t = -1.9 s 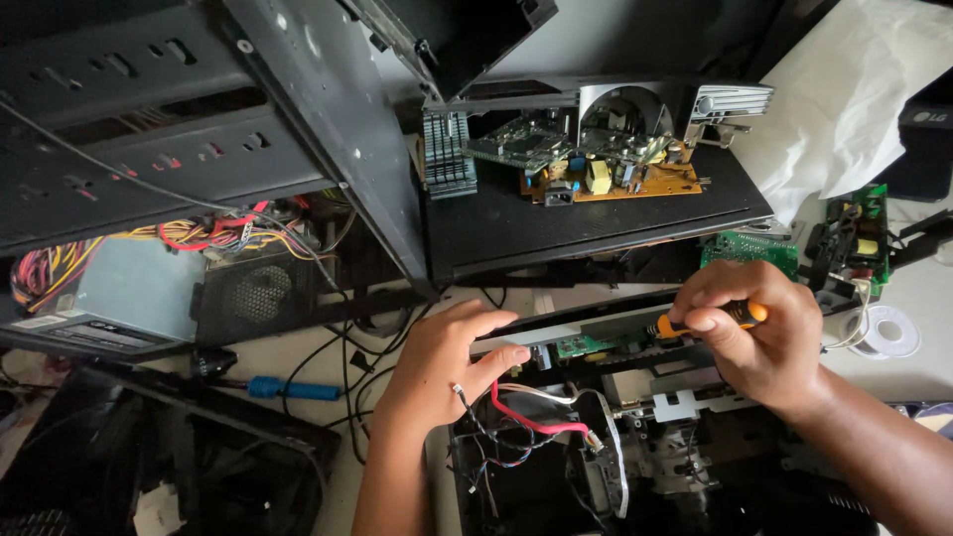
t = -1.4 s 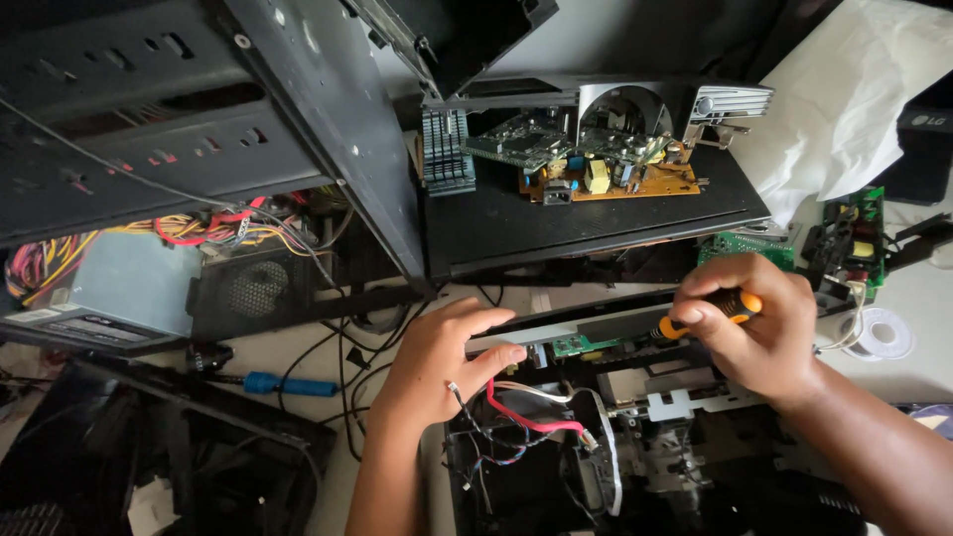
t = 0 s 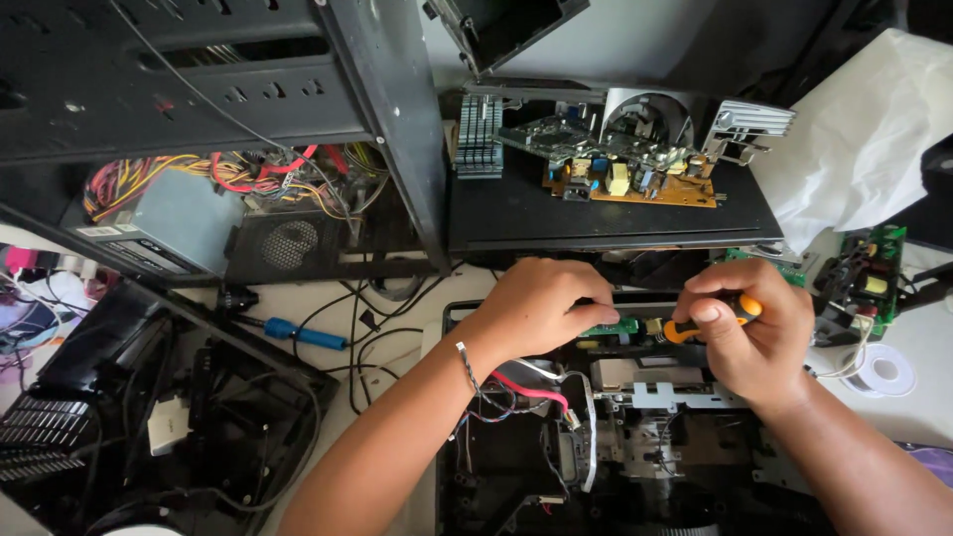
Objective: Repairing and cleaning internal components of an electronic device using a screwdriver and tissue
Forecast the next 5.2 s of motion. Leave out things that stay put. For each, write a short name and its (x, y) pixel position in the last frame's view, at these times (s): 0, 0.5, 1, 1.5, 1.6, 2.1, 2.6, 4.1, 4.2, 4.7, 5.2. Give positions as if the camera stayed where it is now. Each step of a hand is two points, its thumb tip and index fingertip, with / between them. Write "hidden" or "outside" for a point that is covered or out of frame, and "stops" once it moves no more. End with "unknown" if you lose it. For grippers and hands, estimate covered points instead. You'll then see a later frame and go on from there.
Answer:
right hand: (701, 302)/(698, 288) (679, 306)/(688, 295) (676, 309)/(684, 298) (677, 311)/(683, 301) (675, 309)/(683, 301) (676, 308)/(685, 300) (676, 308)/(685, 299) (670, 308)/(694, 278) (670, 310)/(693, 281) stops

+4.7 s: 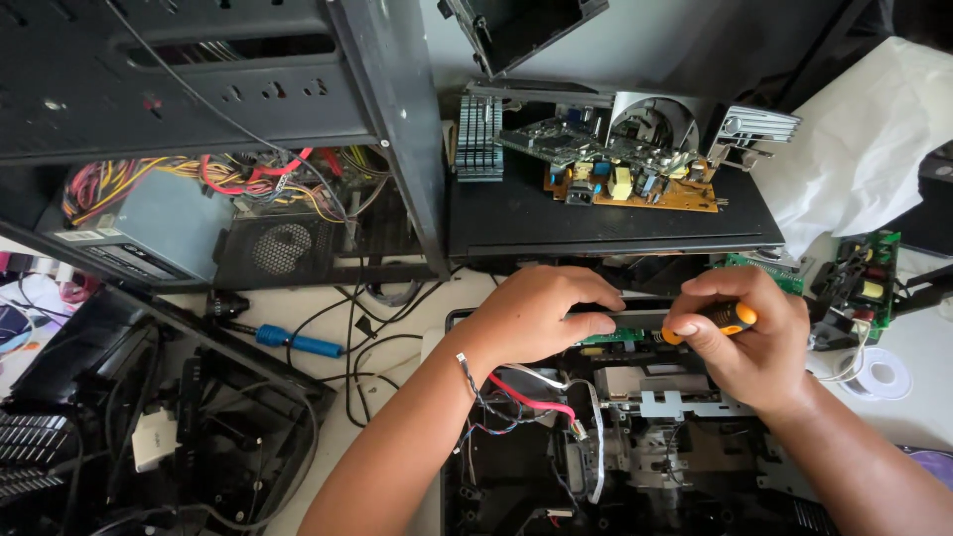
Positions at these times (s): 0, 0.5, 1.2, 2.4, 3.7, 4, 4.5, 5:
orange and black screwdriver: (703, 325) (705, 325) (702, 327) (720, 334) (704, 331) stops
right hand: (680, 319)/(696, 291) (683, 321)/(697, 291) (672, 329)/(682, 309) (674, 342)/(693, 301) (700, 345)/(690, 313) (685, 347)/(683, 325) (697, 353)/(688, 324) (699, 346)/(693, 316)

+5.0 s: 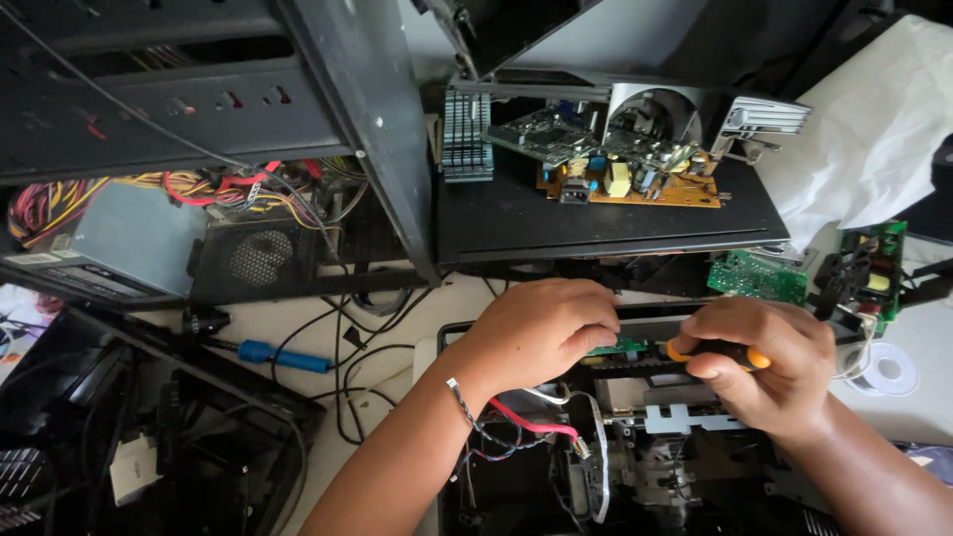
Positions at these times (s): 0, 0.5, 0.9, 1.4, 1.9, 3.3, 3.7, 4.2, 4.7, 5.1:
orange and black screwdriver: (707, 353) (715, 343) (713, 337) (702, 337) (730, 347) (716, 337) (714, 347) (676, 392) (602, 415) (662, 363)
open black projector chassis: (648, 454) (655, 466) (657, 473) (652, 461) (659, 468) (643, 458) (653, 467) (644, 458) stops
left hand: (610, 331)/(612, 337) (621, 328)/(621, 327) (618, 381)/(634, 326) (613, 369)/(637, 313) (623, 374)/(638, 318) (590, 307)/(596, 284) (504, 267)/(513, 253) (487, 338)/(516, 315) stops
right hand: (699, 364)/(692, 329) (672, 347)/(684, 311) (695, 314)/(693, 283) (679, 311)/(678, 288) (723, 328)/(708, 294) (700, 320)/(703, 286) (694, 340)/(705, 293) (665, 429)/(672, 399) (600, 462)/(587, 450) (649, 410)/(655, 378)

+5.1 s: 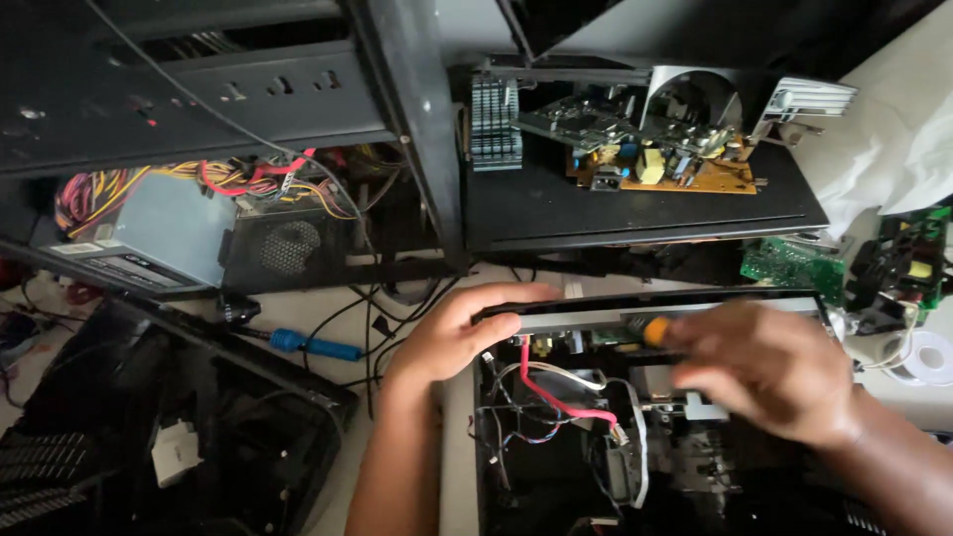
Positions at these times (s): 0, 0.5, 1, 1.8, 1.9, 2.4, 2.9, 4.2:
orange and black screwdriver: (697, 342) (790, 316) (768, 325) stops
left hand: (520, 318)/(547, 293) (547, 341)/(563, 301) (560, 335)/(578, 286) (557, 336)/(580, 290) (555, 335)/(579, 290) (557, 333)/(580, 289) (571, 350)/(577, 292) (549, 335)/(582, 300)
right hand: (684, 390)/(689, 358) (809, 339)/(802, 298) (777, 336)/(771, 302) (780, 332)/(775, 297) stops

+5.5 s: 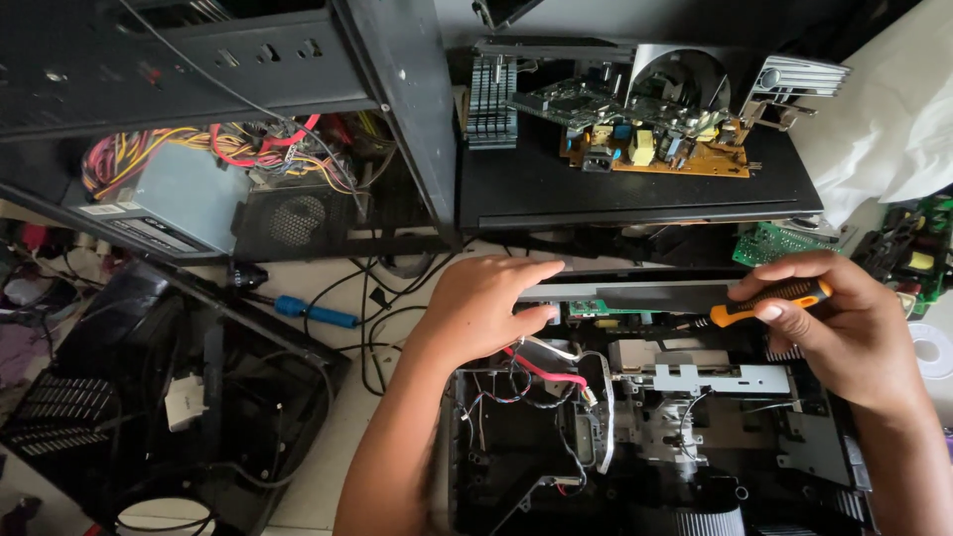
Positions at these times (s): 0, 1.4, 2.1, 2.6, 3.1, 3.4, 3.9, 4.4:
left hand: (550, 308)/(561, 264) (545, 310)/(559, 264) (528, 311)/(562, 261) (537, 311)/(561, 262) (537, 307)/(561, 263) (535, 308)/(561, 261) (545, 304)/(559, 266) (543, 304)/(558, 264)

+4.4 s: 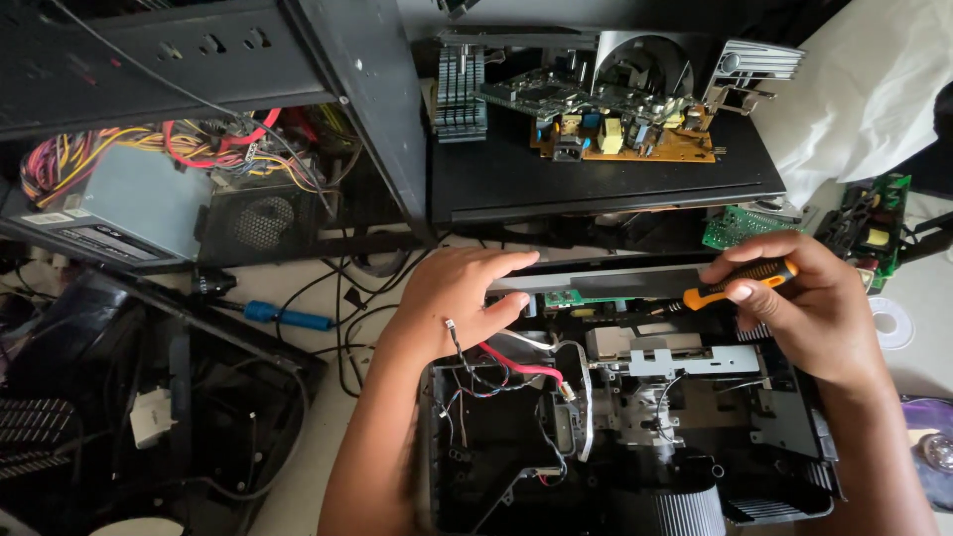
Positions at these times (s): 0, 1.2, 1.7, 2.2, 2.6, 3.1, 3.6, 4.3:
orange and black screwdriver: (725, 287) (731, 278) (730, 281) (731, 280) (731, 280) (733, 280) (733, 281) (752, 277)
left hand: (520, 296)/(533, 255) (570, 291)/(599, 238) (578, 277)/(601, 247) (569, 290)/(618, 248) (559, 281)/(606, 260) (559, 295)/(614, 259) (559, 296)/(616, 259) (574, 300)/(618, 259)
right hand: (734, 288)/(734, 258) (736, 277)/(734, 249) (738, 281)/(736, 252) (740, 282)/(738, 253) (740, 279)/(738, 251) (743, 278)/(740, 250) (741, 279)/(741, 251) (771, 268)/(767, 244)

